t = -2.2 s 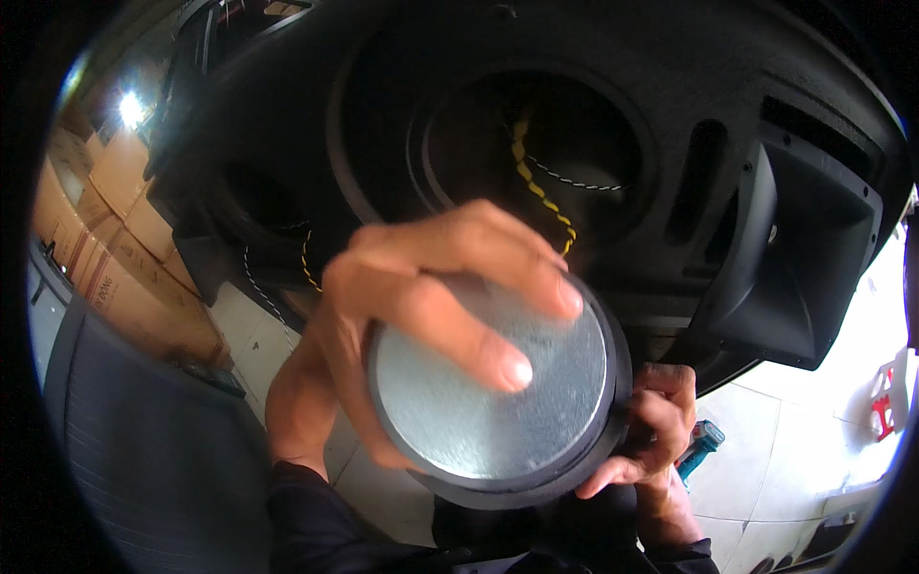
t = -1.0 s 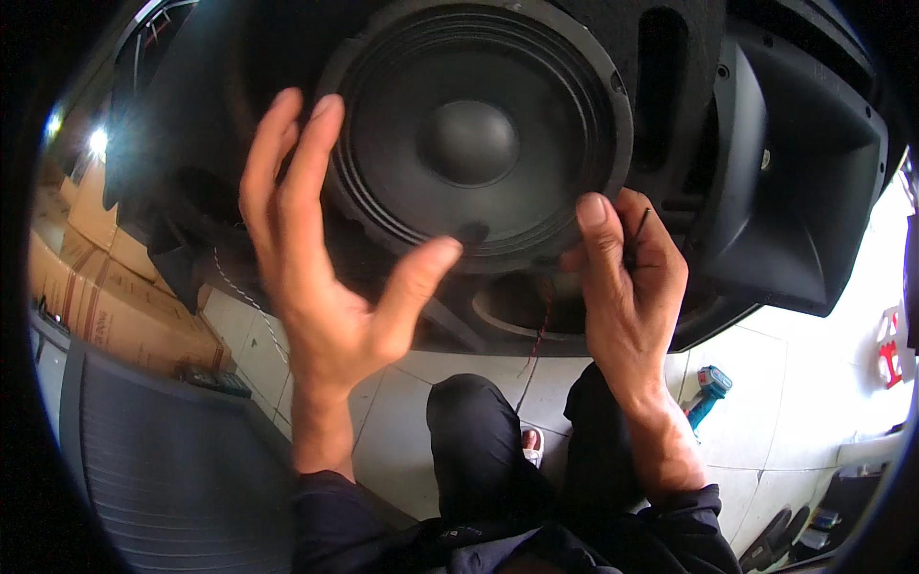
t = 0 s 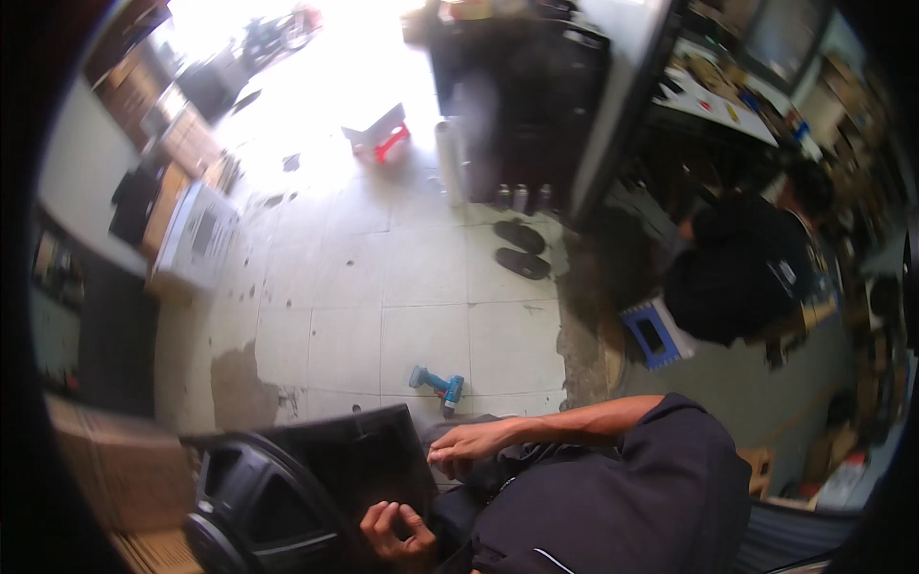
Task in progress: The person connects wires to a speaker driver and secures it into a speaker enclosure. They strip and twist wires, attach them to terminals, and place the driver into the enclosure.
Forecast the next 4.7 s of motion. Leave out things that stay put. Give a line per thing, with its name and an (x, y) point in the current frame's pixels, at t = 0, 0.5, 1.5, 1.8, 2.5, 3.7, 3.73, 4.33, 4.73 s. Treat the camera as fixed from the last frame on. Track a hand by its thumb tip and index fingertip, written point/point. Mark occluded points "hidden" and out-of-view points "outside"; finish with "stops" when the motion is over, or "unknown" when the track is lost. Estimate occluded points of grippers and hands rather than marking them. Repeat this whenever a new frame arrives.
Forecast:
thin black screwdriver: (498, 372) (554, 291) hidden hidden outside outside outside (644, 11) (672, 38)
left hand: (401, 511)/(393, 508) (485, 384)/(479, 368) (595, 175)/(587, 172) (554, 170)/(546, 169) (411, 137)/(406, 140) outside outside outside outside
right hand: (432, 454)/(439, 469) (556, 294)/(540, 301) (665, 149)/(655, 148) (648, 114)/(642, 112) outside outside outside (639, 10)/(654, 11) (680, 38)/(693, 41)

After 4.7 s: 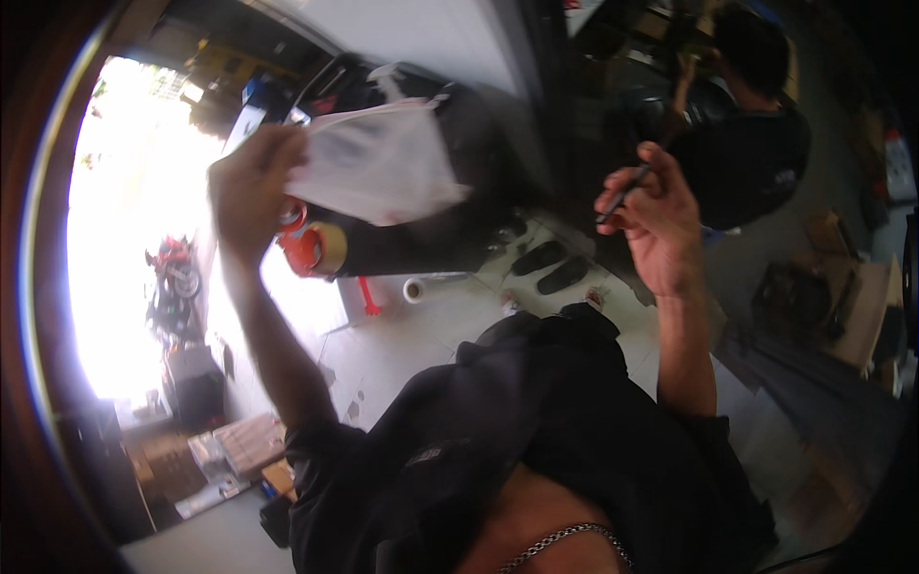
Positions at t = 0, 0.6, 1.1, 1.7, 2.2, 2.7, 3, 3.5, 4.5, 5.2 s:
thin black screwdriver: (622, 195) (653, 242) (634, 249) (594, 237) hidden hidden hidden hidden hidden hidden
clear zip plastic bag: (376, 162) (564, 255) (574, 258) (590, 260) (600, 258) (522, 150) (389, 33) (326, 55) (309, 77) (334, 92)
left hand: (296, 139)/(301, 135) (516, 232)/(518, 217) (529, 239)/(542, 220) (553, 236)/(563, 216) (551, 234)/(560, 223) (369, 208)/(359, 195) (284, 186)/(280, 177) (262, 220)/(259, 210) (252, 240)/(251, 232) (483, 119)/(468, 103)
right hand: (637, 195)/(639, 143) (639, 255)/(669, 224) (625, 256)/(643, 240) (636, 265)/(638, 239) (624, 276)/(630, 216) (520, 121)/(519, 121) outside/(387, 1) (340, 37)/(354, 39) (347, 102)/(352, 86) outside

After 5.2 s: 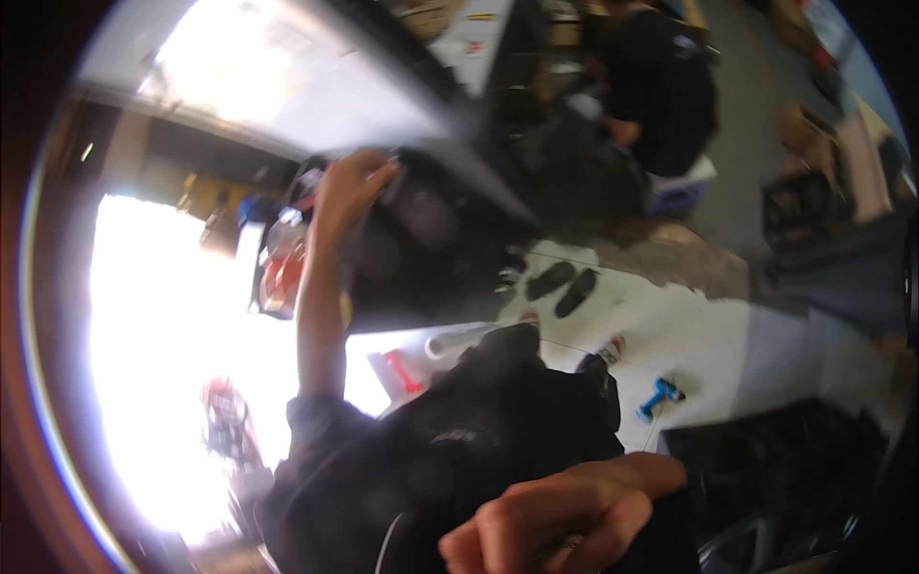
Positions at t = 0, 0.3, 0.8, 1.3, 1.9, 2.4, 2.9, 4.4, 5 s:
clear zip plastic bag: (314, 198) (321, 198) (339, 192) (237, 180) (427, 214) (613, 281) (541, 276) (500, 190) (347, 157)
white spray bottle: (365, 196) (365, 196) (365, 196) (365, 196) (365, 196) (365, 196) (365, 196) (363, 189) (329, 206)
left hand: (401, 172)/(391, 167) (322, 207)/(312, 198) (326, 194)/(329, 190) (227, 158)/(227, 156) (418, 194)/(421, 184) (613, 297)/(598, 260) (547, 291)/(521, 250) (365, 187)/(344, 194) (364, 183)/(353, 179)
right hand: outside/(522, 573) (507, 564)/(433, 563) (322, 266)/(312, 232) (320, 185)/(347, 168) (471, 172)/(426, 180) (628, 260)/(596, 263) (550, 249)/(536, 257) (488, 199)/(494, 179) (344, 167)/(345, 161)

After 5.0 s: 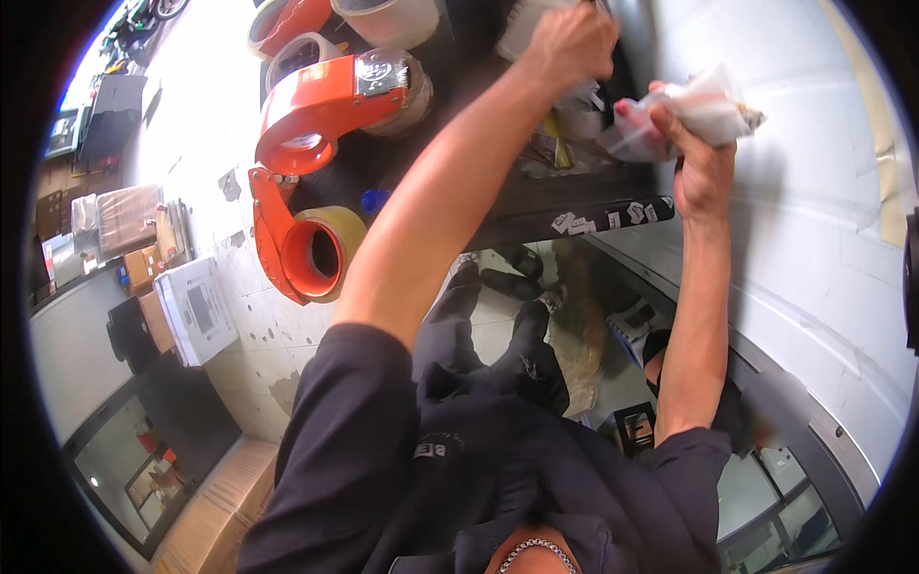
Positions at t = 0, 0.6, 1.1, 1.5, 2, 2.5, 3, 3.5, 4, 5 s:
clear zip plastic bag: (682, 115) (627, 88) (572, 92) (539, 112) (578, 117) (585, 154) (575, 143) hidden hidden hidden
white spray bottle: (534, 26) (515, 36) (515, 39) (513, 32) (532, 26) (532, 26) (532, 26) (532, 26) (532, 26) hidden
left hand: (597, 71)/(596, 38) (552, 89)/(555, 67) (552, 74)/(550, 68) (542, 77)/(549, 68) (572, 114)/(573, 98) (592, 134)/(561, 104) (590, 134)/(559, 94) (576, 131)/(566, 106) (629, 152)/(642, 127) (516, 293)/(519, 285)
right hand: (663, 115)/(669, 95) (620, 74)/(622, 68) (561, 115)/(567, 117) (534, 145)/(555, 131) (578, 123)/(585, 121) (658, 261)/(655, 257) (533, 448)/(531, 446) (491, 420)/(494, 415) (435, 462)/(438, 458) outside

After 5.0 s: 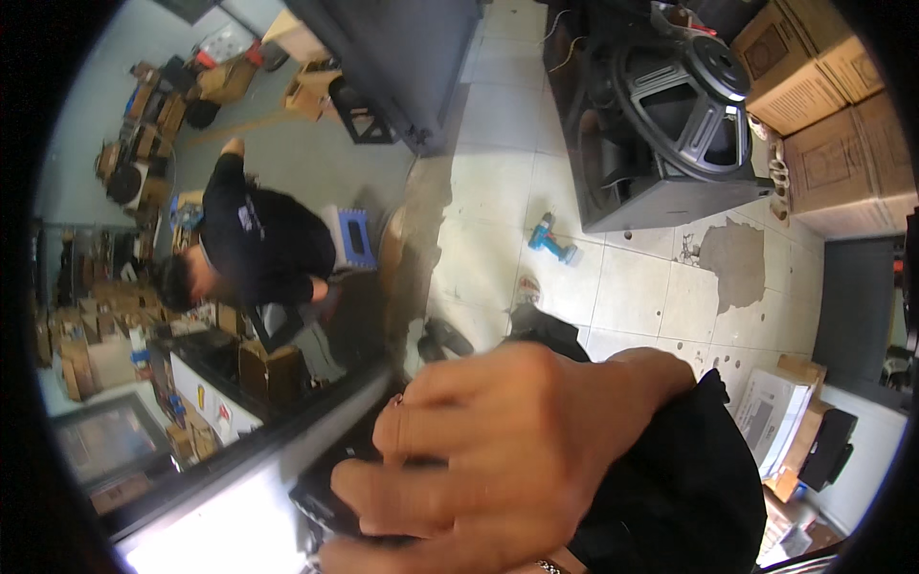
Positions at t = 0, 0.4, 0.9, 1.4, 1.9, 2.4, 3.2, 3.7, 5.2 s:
large black speaker enclosure: (632, 129) (632, 129) (632, 129) (632, 129) (632, 129) (625, 73) (608, 99) (606, 90) (628, 80)
left hand: (416, 395)/(417, 389) (396, 310)/(395, 305) (367, 179)/(372, 183) (443, 74)/(441, 78) outside outside outside outside outside
right hand: outside/(378, 548) (621, 13)/(434, 14) (562, 323)/(556, 326) (532, 179)/(529, 187) (601, 62)/(591, 76) (592, 62)/(584, 81) (579, 55)/(566, 77) (584, 54)/(565, 74) outside

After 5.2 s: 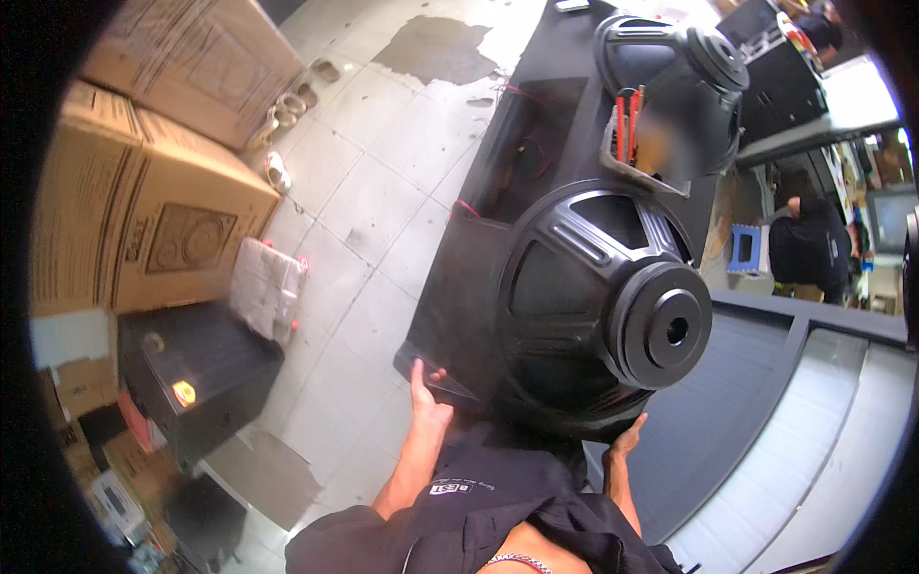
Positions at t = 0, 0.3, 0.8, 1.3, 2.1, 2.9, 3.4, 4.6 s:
large black speaker enclosure: (567, 208) (566, 198) (573, 190) (578, 171) (577, 216) stops
left hand: (416, 357)/(428, 366) (425, 356)/(430, 363) (412, 344)/(417, 349) (375, 292)/(378, 298) (419, 407)/(417, 406) (665, 339)/(649, 337) (704, 228)/(695, 229) (714, 163)/(704, 178)
right hand: (646, 414)/(627, 415) (638, 411)/(615, 423) (623, 412)/(604, 421) (600, 398)/(579, 399) (593, 424)/(587, 419) (699, 374)/(694, 377) (722, 223)/(716, 224) (722, 75)/(710, 71)

